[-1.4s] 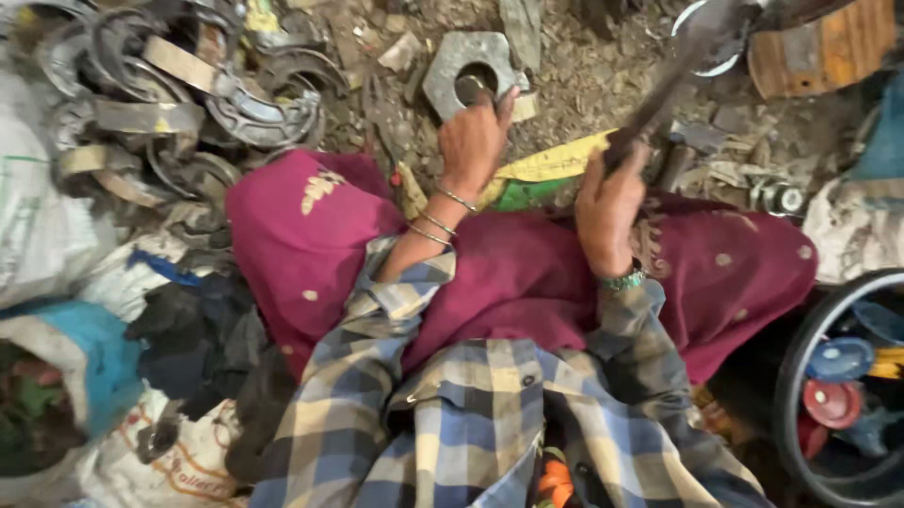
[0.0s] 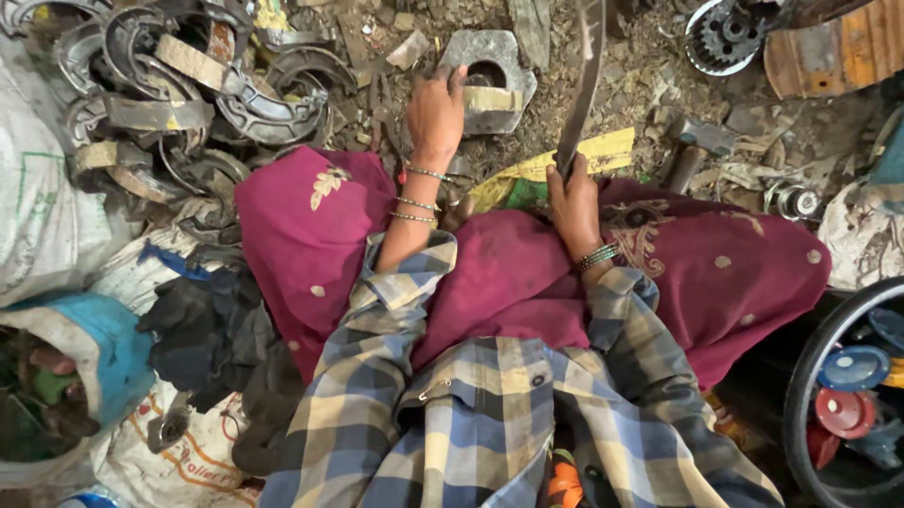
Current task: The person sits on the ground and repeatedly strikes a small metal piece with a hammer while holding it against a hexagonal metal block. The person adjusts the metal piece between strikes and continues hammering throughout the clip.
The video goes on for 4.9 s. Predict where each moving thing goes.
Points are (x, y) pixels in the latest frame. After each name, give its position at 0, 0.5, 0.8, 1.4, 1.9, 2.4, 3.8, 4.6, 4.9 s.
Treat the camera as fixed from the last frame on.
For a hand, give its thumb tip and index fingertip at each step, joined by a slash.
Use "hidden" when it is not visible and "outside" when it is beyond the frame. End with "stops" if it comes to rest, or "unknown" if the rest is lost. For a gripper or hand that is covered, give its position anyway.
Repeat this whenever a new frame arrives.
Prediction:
long curved metal blade: (585, 78) (609, 81) (530, 77) (609, 84) (602, 86) (540, 88) (573, 81) (517, 77) (721, 101)
curved brake shoe with beige lining: (483, 97) (498, 84) (487, 100) (528, 125) (502, 116) (492, 98) stops
left hand: (465, 70)/(453, 71) (503, 99)/(466, 87) (498, 102)/(478, 102) (513, 149)/(511, 145) (507, 120)/(504, 116) (505, 96)/(500, 89) (503, 82)/(479, 118) stops
right hand: (552, 169)/(564, 161) (557, 168)/(583, 142) (537, 179)/(553, 149) (562, 162)/(572, 152) (556, 161)/(576, 147) (531, 174)/(550, 141) (547, 174)/(570, 150) (530, 165)/(539, 152) (564, 166)/(581, 154)

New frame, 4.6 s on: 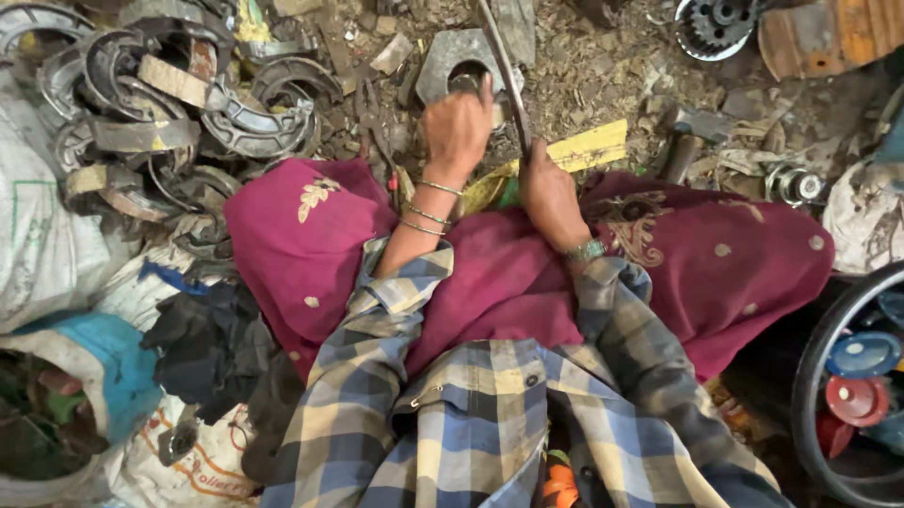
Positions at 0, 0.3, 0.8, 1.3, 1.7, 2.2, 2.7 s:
long curved metal blade: (507, 73) (716, 86) (701, 83) (589, 74) (714, 80) (666, 89) (540, 74)
right hand: (526, 161)/(533, 147) (559, 161)/(575, 148) (558, 154)/(575, 142) (546, 150)/(555, 139) (561, 147)/(580, 136) (551, 151)/(563, 145) (542, 151)/(558, 138)

